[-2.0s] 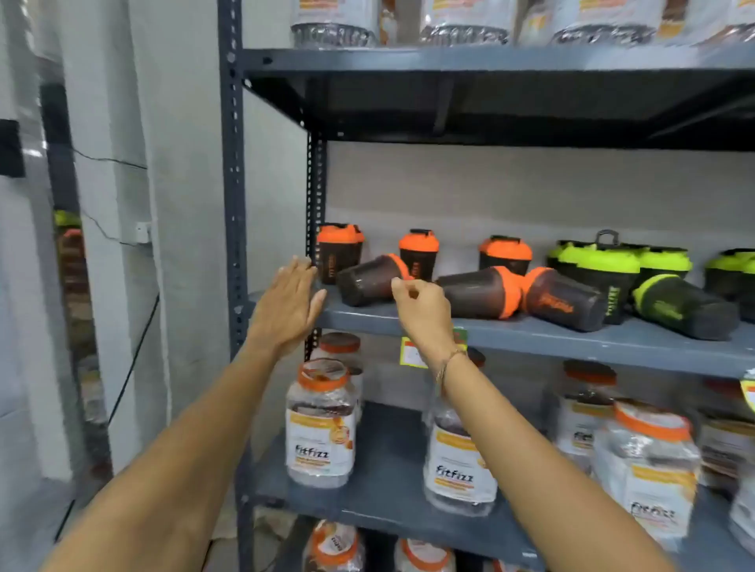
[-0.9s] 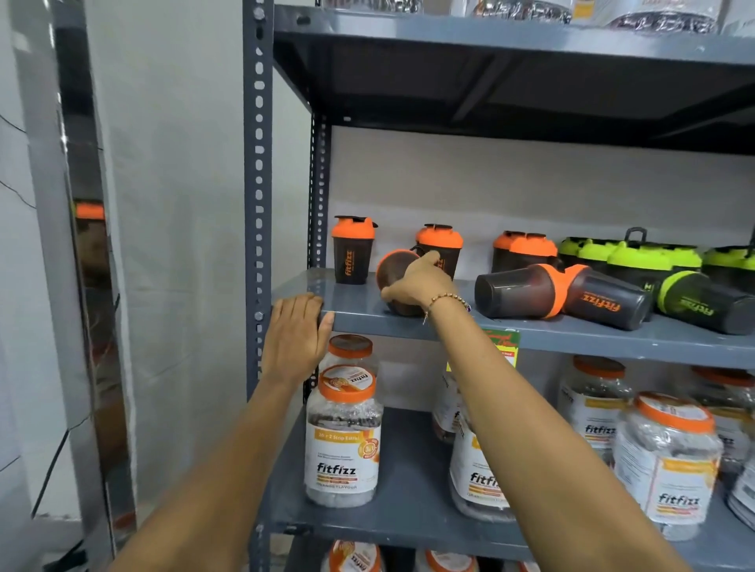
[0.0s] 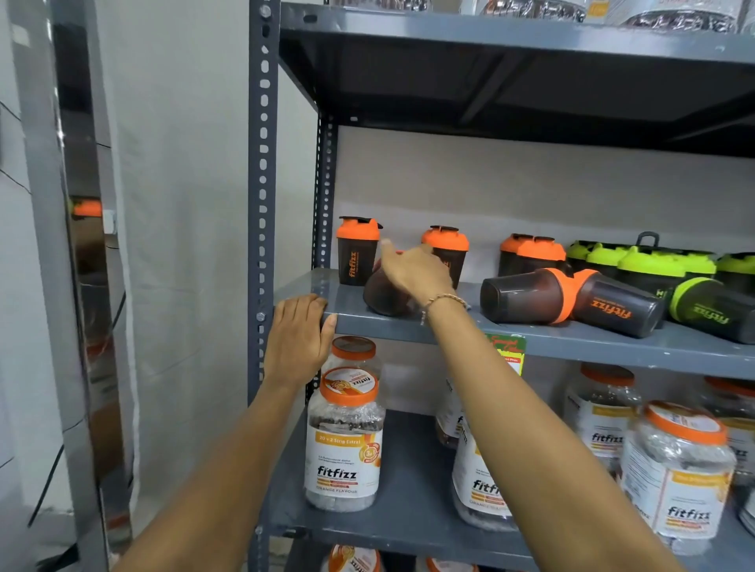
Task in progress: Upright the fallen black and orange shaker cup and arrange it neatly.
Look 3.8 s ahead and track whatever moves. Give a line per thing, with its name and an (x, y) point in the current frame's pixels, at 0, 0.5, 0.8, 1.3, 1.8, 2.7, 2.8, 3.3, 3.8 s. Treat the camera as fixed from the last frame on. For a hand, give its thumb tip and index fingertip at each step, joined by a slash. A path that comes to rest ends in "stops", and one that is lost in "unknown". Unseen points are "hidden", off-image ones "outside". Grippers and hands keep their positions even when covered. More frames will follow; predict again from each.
black shaker cup with orange lid: (387, 288) (410, 283) (402, 280) (413, 273) (369, 256) (365, 259) stops
left hand: (331, 315)/(319, 311) (331, 315)/(321, 309) (331, 315)/(321, 310) (328, 317)/(315, 308) (323, 318)/(313, 307) (323, 322)/(314, 307) (322, 320)/(312, 307) (422, 334)/(412, 320) (412, 333)/(402, 320)
right hand: (386, 241)/(414, 258) (421, 260)/(415, 280) (391, 293)/(418, 274) (400, 278)/(425, 277) (366, 273)/(368, 274) (361, 299)/(376, 271) (370, 299)/(388, 266) (532, 291)/(521, 309) (502, 272)/(555, 285)

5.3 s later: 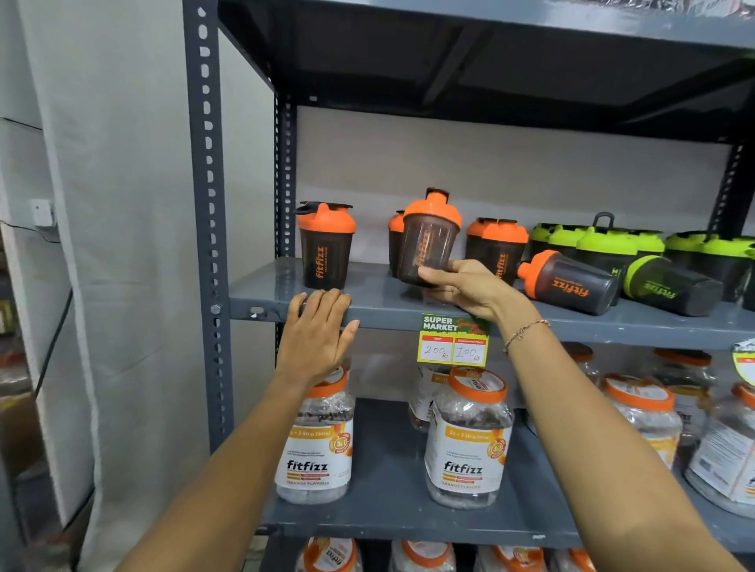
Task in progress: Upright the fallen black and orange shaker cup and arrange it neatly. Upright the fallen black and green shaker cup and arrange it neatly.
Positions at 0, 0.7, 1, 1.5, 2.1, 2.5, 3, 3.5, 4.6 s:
black shaker cup with orange lid: (428, 239) (408, 252) stops
black shaker cup with orange lid: (569, 282) (569, 282) (569, 282) (576, 284) (558, 280) (539, 249) (502, 258) stops
left hand: (352, 320)/(341, 299) (352, 319)/(341, 299) (353, 320)/(341, 303) (460, 323)/(440, 310) (486, 325)/(461, 314) (482, 326)/(461, 312) (479, 329)/(464, 307) (491, 325)/(473, 310) (654, 335)/(628, 321)
right hand: (420, 277)/(417, 272) (403, 293)/(409, 271) (401, 292)/(413, 269) (572, 276)/(589, 273) (565, 294)/(597, 248) (562, 260)/(547, 267) (496, 300)/(502, 278) (527, 288)/(532, 266) (690, 278)/(689, 289)

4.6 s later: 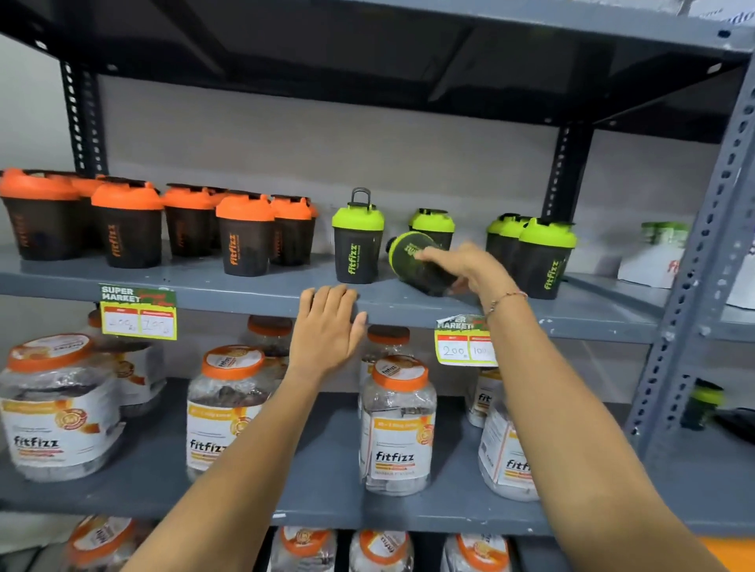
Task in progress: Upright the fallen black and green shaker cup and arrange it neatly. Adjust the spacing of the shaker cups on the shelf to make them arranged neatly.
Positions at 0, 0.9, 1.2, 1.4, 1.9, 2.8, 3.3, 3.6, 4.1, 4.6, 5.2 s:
black shaker cup with orange lid: (247, 235) (247, 235) (247, 235) (247, 235) (247, 235) (247, 235) (247, 235) (247, 235) (247, 235) (246, 230) (265, 232)
black shaker cup with green lid: (421, 263) (421, 247) (422, 248) (425, 243) (422, 243) (442, 245) stops
black shaker cup with green lid: (544, 258) (544, 258) (544, 258) (544, 256) (537, 255) (528, 255) (527, 254) (528, 256) (538, 258) stops
left hand: (360, 310)/(347, 297) (360, 310)/(350, 297) (389, 275)/(378, 266) (445, 291)/(404, 260) (441, 277)/(393, 258) (456, 282)/(415, 261) (455, 282)/(417, 261) (457, 281)/(417, 261) (320, 257)/(308, 243) (270, 264)/(218, 244) (285, 271)/(240, 247)
right hand: (413, 253)/(435, 267) (406, 284)/(419, 270) (469, 256)/(479, 242) (530, 270)/(569, 262) (521, 287)/(563, 267) (512, 287)/(544, 274) (513, 290)/(544, 278) (518, 292)/(547, 281) (400, 268)/(405, 264) (333, 271)/(374, 254) (337, 271)/(377, 256)

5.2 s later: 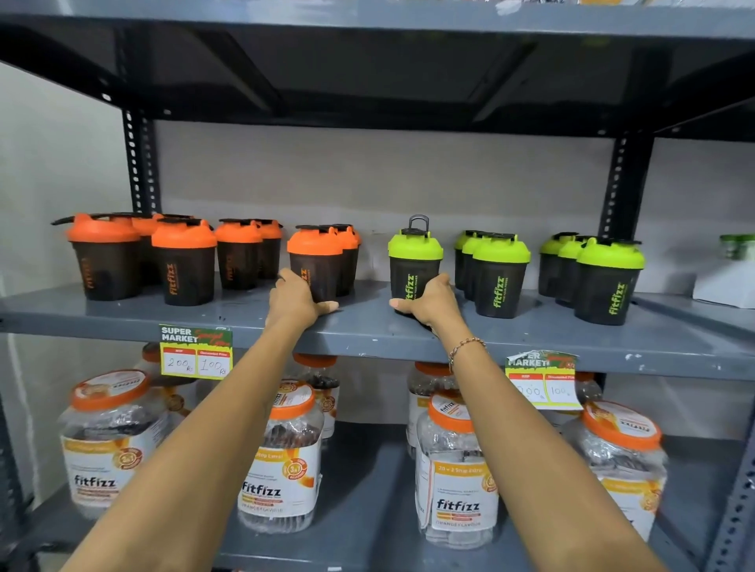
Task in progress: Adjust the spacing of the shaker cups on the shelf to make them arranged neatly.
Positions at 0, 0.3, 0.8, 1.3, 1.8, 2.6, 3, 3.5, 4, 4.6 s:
black shaker cup with orange lid: (106, 258) (106, 258) (106, 258) (106, 258) (106, 258) (98, 254) (106, 253) (109, 254) (109, 253) (92, 252)
black shaker cup with orange lid: (185, 261) (185, 261) (185, 261) (185, 261) (185, 261) (180, 261) (199, 258) (212, 259) (213, 259) (196, 259)
green-lidded shaker cup with raised loop: (415, 267) (414, 267) (412, 267) (412, 268) (408, 260) (392, 271) stops
left hand: (337, 304)/(291, 280) (329, 302)/(295, 283) (330, 302)/(296, 285) (330, 303)/(295, 285) (316, 302)/(280, 285) (117, 295)/(72, 275) (128, 291)/(81, 268) (126, 288)/(87, 272) (128, 288)/(86, 269) (101, 275)/(55, 254)
right hand: (390, 302)/(430, 284) (393, 310)/(431, 291) (390, 310)/(423, 292) (387, 312)/(419, 296) (385, 288)/(405, 280) (143, 299)/(223, 274) (167, 298)/(222, 275) (181, 295)/(235, 276) (182, 295)/(236, 276) (183, 287)/(225, 270)

